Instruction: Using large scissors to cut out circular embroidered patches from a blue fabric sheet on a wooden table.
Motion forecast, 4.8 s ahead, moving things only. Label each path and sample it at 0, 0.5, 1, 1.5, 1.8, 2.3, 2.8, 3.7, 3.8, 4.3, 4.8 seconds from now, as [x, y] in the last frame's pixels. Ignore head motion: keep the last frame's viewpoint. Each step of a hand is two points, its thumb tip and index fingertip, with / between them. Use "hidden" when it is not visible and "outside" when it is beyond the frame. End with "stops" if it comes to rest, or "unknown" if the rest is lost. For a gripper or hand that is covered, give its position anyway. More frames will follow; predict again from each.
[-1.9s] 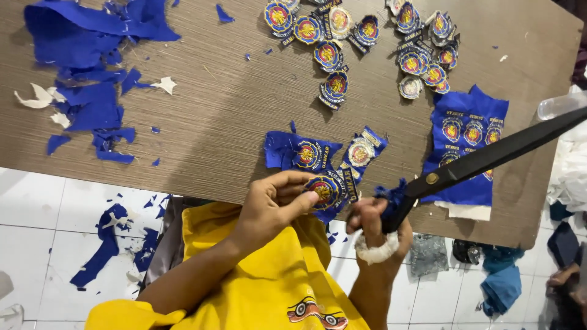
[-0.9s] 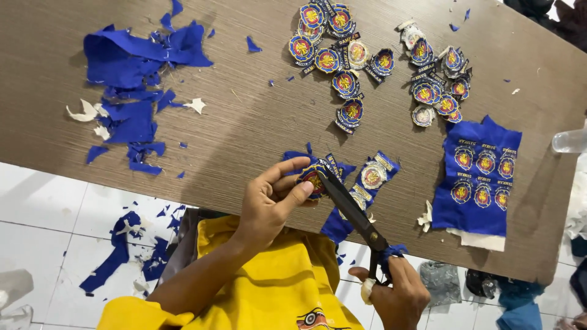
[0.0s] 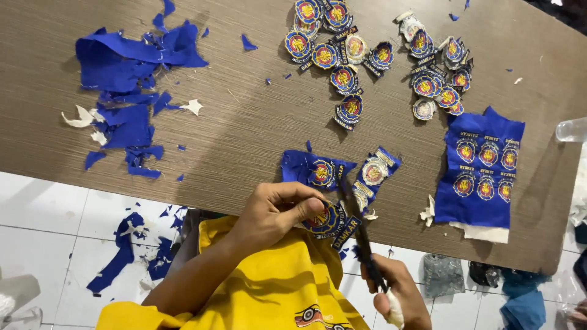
large black scissors: [361, 238] [358, 250] [355, 251] [357, 236] [350, 233] [338, 229] [336, 236] [340, 233] [340, 233] [337, 237] [336, 241]
trimmed round DAMKAR patch: [324, 218] [330, 235] [328, 236] [315, 223] [318, 212] [310, 198] [310, 202] [311, 205] [312, 205] [320, 207] [319, 207]
left hand: [321, 205]/[323, 203] [329, 222]/[328, 222] [330, 222]/[328, 223] [317, 211]/[324, 178] [313, 201]/[310, 197] [312, 199]/[311, 181] [317, 200]/[305, 205] [318, 203]/[303, 204] [319, 205]/[308, 203] stops
right hand: [385, 297]/[367, 284] [394, 306]/[371, 292] [390, 310]/[370, 300] [387, 291]/[359, 281] [375, 287]/[345, 278] [361, 284]/[329, 274] [361, 297]/[331, 275] [362, 290]/[340, 288] [362, 294]/[342, 290] [351, 299]/[330, 282] [352, 300]/[329, 281]

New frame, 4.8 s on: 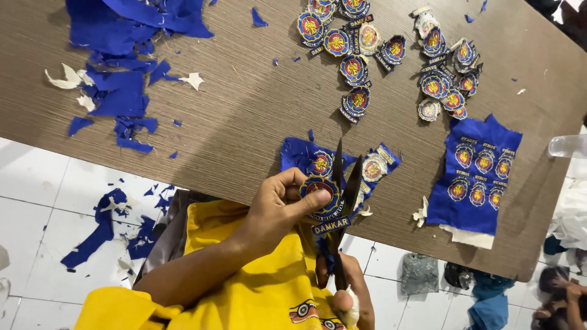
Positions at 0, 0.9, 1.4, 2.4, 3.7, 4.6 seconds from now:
large black scissors: [334, 234] [334, 231] [359, 220] [349, 246] [351, 203] [352, 194]
trimmed round DAMKAR patch: [321, 198] [320, 198] [318, 203] [317, 225] [309, 173] [320, 167]
left hand: [326, 194]/[314, 195] [324, 195]/[313, 195] [326, 200]/[328, 196] [329, 218]/[314, 228] [263, 145]/[313, 167] [313, 195]/[334, 155]
right hand: [348, 295]/[322, 274] [343, 296]/[325, 284] [362, 283]/[338, 266] [373, 311]/[347, 298] [335, 233]/[339, 240] [336, 222]/[346, 239]

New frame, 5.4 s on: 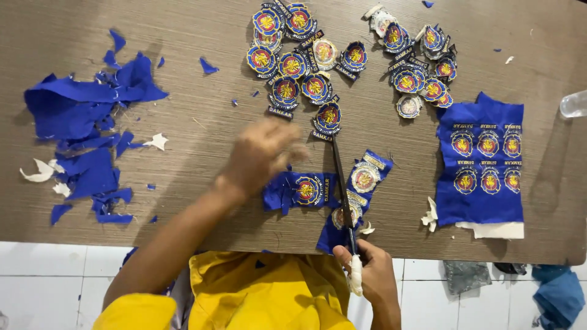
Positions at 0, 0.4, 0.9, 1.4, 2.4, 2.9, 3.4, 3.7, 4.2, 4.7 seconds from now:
large black scissors: [347, 213] [346, 215] [347, 213] [346, 209] [349, 230] [331, 239] [327, 255] [327, 254] [327, 244] [327, 244]
blue fabric piece with one patch: [302, 190] [299, 186] [300, 180] [286, 170] [297, 167] [290, 185] [285, 192] [286, 190] stops
left hand: [308, 155]/[300, 136] [298, 183]/[296, 176] [310, 175]/[298, 170] [289, 154]/[325, 138] [309, 163]/[306, 132] [311, 180]/[312, 175] [311, 189]/[296, 160] [312, 189]/[298, 158] [312, 186]/[298, 154] [310, 185]/[297, 153]
right hand: [334, 248]/[353, 266] [334, 248]/[358, 267] [334, 247]/[350, 264] [332, 249]/[347, 267] [354, 287]/[332, 279] [339, 295]/[321, 285] [336, 310]/[318, 303] [333, 306]/[320, 304] [333, 291]/[323, 300] [326, 292]/[324, 301]

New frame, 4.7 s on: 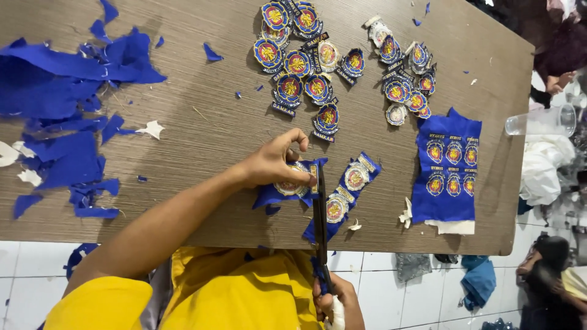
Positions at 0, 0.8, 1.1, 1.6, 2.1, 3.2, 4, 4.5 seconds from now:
large black scissors: [322, 240] [323, 241] [326, 239] [322, 230] [322, 228] [323, 229] [325, 230] [322, 235]
blue fabric piece with one patch: [290, 183] [289, 183] [291, 184] [289, 192] [288, 193] [286, 193] [297, 156] [282, 139]
left hand: [313, 183]/[301, 151] [312, 184]/[301, 152] [315, 174]/[311, 176] [316, 185]/[307, 185] [314, 184]/[309, 186] [314, 183]/[289, 183] [286, 159]/[279, 143] [285, 162]/[284, 143]
right hand: [325, 286]/[316, 294] [320, 284]/[318, 297] [322, 284]/[319, 294] [324, 281]/[313, 276] [322, 278]/[313, 277] [315, 269]/[320, 282] [317, 260]/[315, 276] [316, 274]/[314, 283]

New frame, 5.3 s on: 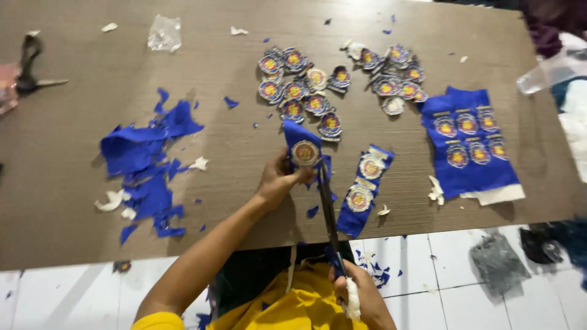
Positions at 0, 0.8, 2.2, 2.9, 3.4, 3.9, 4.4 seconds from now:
large black scissors: [332, 234] [332, 223] [332, 219] stops
blue fabric piece with one patch: [304, 150] [297, 163] stops
left hand: [312, 171]/[308, 154] [309, 181]/[308, 173] [310, 183]/[308, 177] [310, 183]/[309, 178] [310, 182]/[308, 175] [311, 183]/[311, 180] [312, 184]/[310, 180]
right hand: [333, 271]/[333, 280] [333, 247]/[333, 266] [349, 255]/[340, 266] stops

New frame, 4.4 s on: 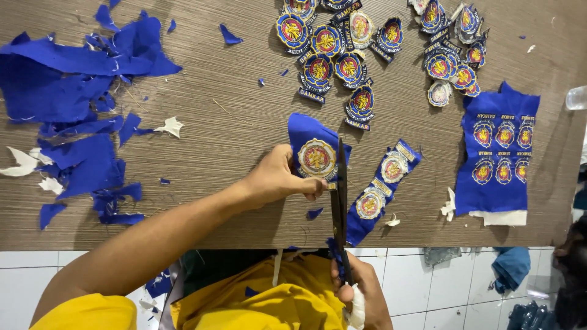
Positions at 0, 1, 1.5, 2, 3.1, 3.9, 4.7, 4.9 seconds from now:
large black scissors: [341, 229] [343, 227] [345, 222] [345, 218] [360, 222] [423, 218] [374, 167] [369, 178]
blue fabric piece with one patch: [316, 156] [317, 169] [317, 169] [315, 166] [325, 139] [333, 173] [330, 179] [330, 180]
left hand: [326, 188]/[323, 181] [332, 186]/[335, 161] [332, 186]/[338, 162] [324, 178]/[332, 154] [322, 163]/[323, 160] [324, 196]/[316, 200] [323, 200]/[322, 194] [326, 201]/[317, 197]
right hand: [352, 292]/[334, 277] [355, 287]/[333, 274] [350, 281]/[332, 273] [343, 275]/[338, 275] [350, 274]/[350, 281] [348, 200]/[357, 218] [339, 201]/[348, 209] [340, 201]/[346, 208]

